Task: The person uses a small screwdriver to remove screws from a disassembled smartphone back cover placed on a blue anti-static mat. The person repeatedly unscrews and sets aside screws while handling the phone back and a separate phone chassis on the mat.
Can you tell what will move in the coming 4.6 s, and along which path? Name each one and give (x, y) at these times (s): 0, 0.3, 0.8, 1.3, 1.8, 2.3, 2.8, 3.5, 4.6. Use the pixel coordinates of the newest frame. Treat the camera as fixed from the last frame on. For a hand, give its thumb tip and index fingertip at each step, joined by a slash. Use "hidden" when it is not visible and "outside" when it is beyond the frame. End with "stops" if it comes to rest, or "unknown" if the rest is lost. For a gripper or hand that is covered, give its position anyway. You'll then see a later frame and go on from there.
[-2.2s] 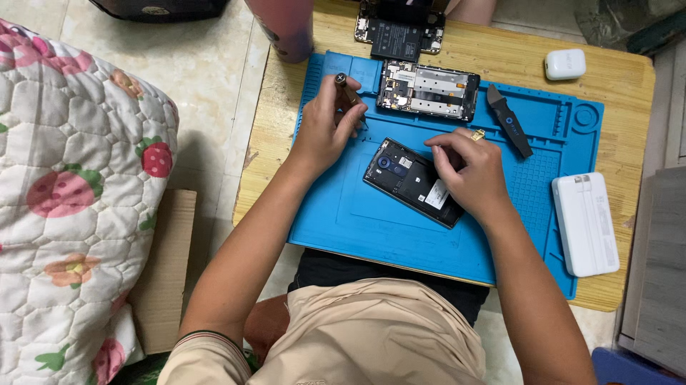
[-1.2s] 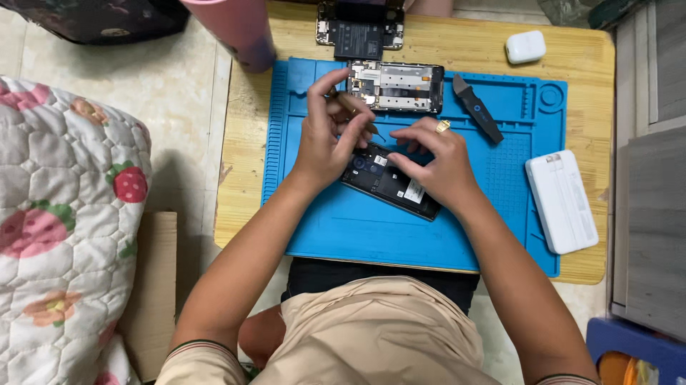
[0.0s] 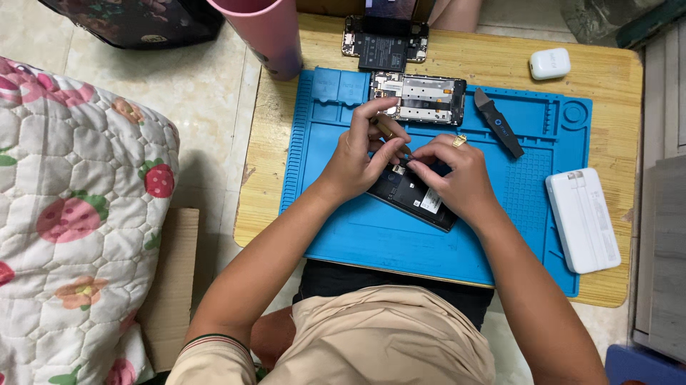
small brass-colored screwdriver: (387, 129) (387, 130) (388, 134) (379, 128) (393, 139) (399, 145) (396, 151) stops
left hand: (398, 140)/(394, 100) (398, 139)/(394, 101) (398, 141)/(398, 105) (387, 129)/(377, 93) (406, 146)/(406, 114) (413, 154)/(419, 123) (415, 154)/(425, 138) (419, 156)/(427, 142) (420, 157)/(425, 146)

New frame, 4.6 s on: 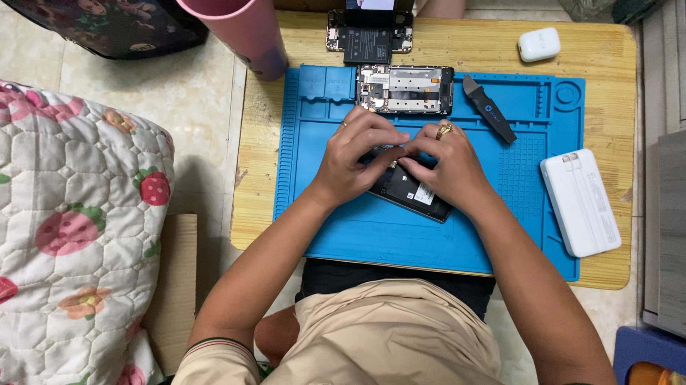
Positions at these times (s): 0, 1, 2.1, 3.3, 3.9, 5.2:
small brass-colored screwdriver: (384, 149) (383, 149) hidden (371, 123) (364, 118) (337, 107)
black smartphone with white label: (406, 185) (405, 185) (406, 184) (402, 182) (404, 183) (424, 149)
left hand: (407, 149)/(410, 138) (405, 148)/(410, 138) (409, 149)/(417, 141) (371, 121)/(369, 89) (367, 117)/(358, 85) (332, 102)/(311, 72)
right hand: (402, 159)/(404, 156) (402, 159)/(406, 156) (403, 158)/(412, 157) (399, 208)/(406, 142) (411, 219)/(412, 162) (460, 123)/(462, 110)

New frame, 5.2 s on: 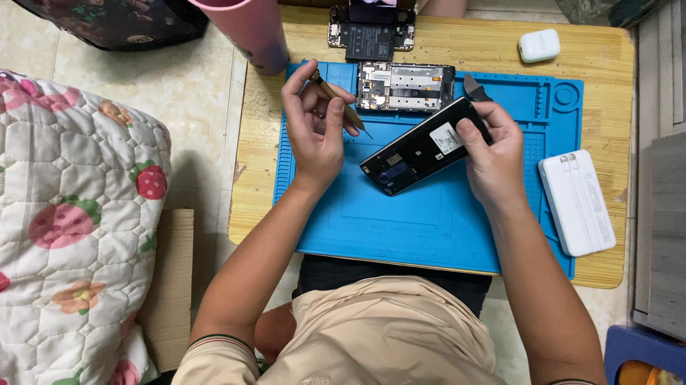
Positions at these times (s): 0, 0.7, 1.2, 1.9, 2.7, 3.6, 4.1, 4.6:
black smartphone with white label: (424, 148) (440, 182) (431, 190) (423, 190) (420, 188) stops
left hand: (336, 99)/(315, 68) (338, 98)/(320, 67) (340, 100)/(322, 69) (336, 98)/(318, 67) (340, 100)/(324, 68) (334, 90)/(319, 61) (341, 95)/(332, 67) (356, 99)/(334, 75)
right hand: (461, 122)/(463, 110) (433, 136)/(429, 122) (419, 150)/(407, 133) (412, 161)/(404, 135) (406, 157)/(396, 144) (404, 155)/(396, 150) (401, 154)/(394, 149) (398, 155)/(399, 141)

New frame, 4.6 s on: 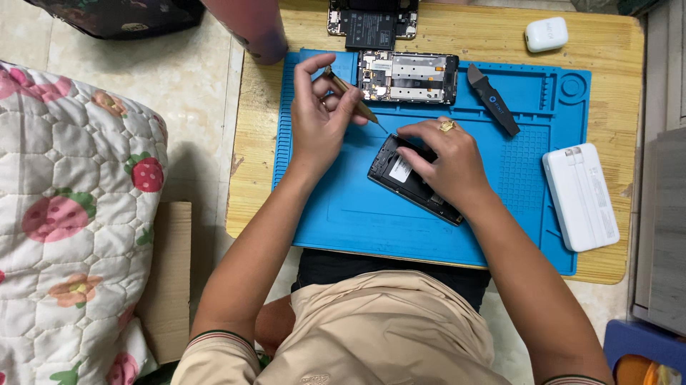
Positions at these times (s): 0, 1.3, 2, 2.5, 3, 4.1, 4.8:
small brass-colored screwdriver: (353, 98) (376, 111) (370, 107) (375, 110) (382, 114) (387, 125) (387, 125)
left hand: (357, 89)/(334, 63) (378, 112)/(363, 80) (372, 106)/(354, 77) (383, 111)/(372, 83) (388, 118)/(386, 93) (401, 121)/(418, 113) (400, 121)/(416, 113)
right hand: (399, 148)/(400, 133) (400, 146)/(406, 147) (406, 149)/(405, 137) (408, 148)/(404, 142) stops

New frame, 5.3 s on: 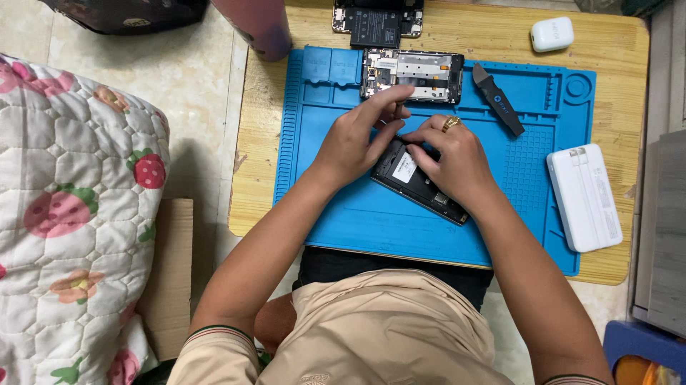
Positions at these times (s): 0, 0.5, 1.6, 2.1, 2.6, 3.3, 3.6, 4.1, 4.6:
small brass-colored screwdriver: (390, 115) (322, 74) (340, 92) (375, 110) (381, 114) (383, 114) stops
left hand: (399, 120)/(409, 86) (331, 71)/(308, 35) (347, 86)/(333, 50) (385, 108)/(364, 74) (389, 113)/(370, 79) (388, 121)/(381, 88) (390, 122)/(387, 89) stops
right hand: (412, 145)/(408, 141) (392, 194)/(390, 138) (395, 162)/(394, 138) (398, 150)/(400, 140) (398, 149)/(408, 148) stops

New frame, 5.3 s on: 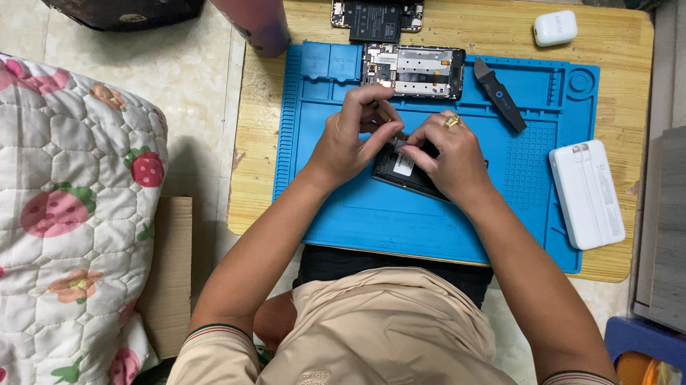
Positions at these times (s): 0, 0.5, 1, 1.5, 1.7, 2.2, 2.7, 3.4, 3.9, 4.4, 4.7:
small brass-colored screwdriver: (387, 117) (389, 121) (370, 112) (385, 119) (387, 121) (394, 126) stops
left hand: (397, 124)/(390, 91) (391, 117)/(385, 86) (382, 116)/(366, 81) (395, 126)/(395, 98) (397, 129)/(399, 102) (407, 128)/(416, 114) (408, 129)/(415, 115) (407, 129)/(414, 121) (410, 134)/(416, 123) (405, 130)/(418, 122) (405, 127)/(417, 121)
right hand: (402, 147)/(412, 144) (399, 154)/(409, 137) (409, 142)/(408, 133) (412, 139)/(408, 138) stops

